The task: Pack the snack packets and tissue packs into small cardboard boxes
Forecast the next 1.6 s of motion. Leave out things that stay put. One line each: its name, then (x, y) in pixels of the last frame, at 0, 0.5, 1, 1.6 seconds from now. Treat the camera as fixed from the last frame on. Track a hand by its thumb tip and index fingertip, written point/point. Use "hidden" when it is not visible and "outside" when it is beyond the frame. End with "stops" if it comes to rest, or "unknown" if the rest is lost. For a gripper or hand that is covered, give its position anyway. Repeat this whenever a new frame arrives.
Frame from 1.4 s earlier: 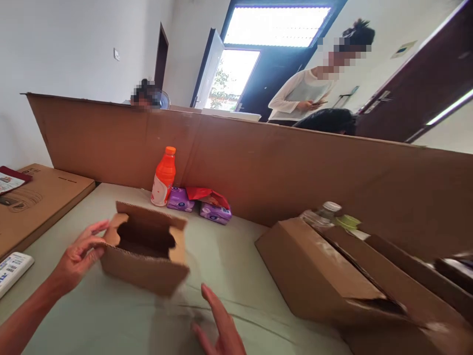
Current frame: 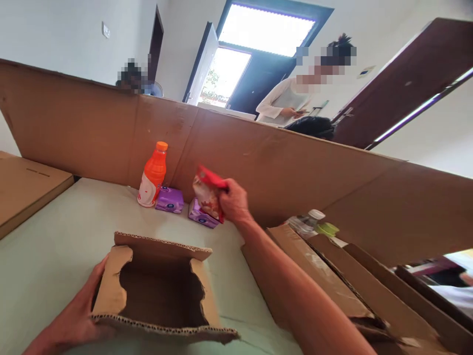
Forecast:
small open cardboard box: (160, 292) (146, 319) (146, 319) (154, 315)
red snack packet: (209, 192) (171, 304) (147, 304) (149, 315)
left hand: (116, 319)/(110, 251) (110, 338)/(109, 257) (114, 340)/(112, 256) (113, 324)/(104, 256)
right hand: (216, 188)/(212, 187) (198, 275)/(187, 282) (156, 286)/(155, 297) (214, 339)/(200, 297)

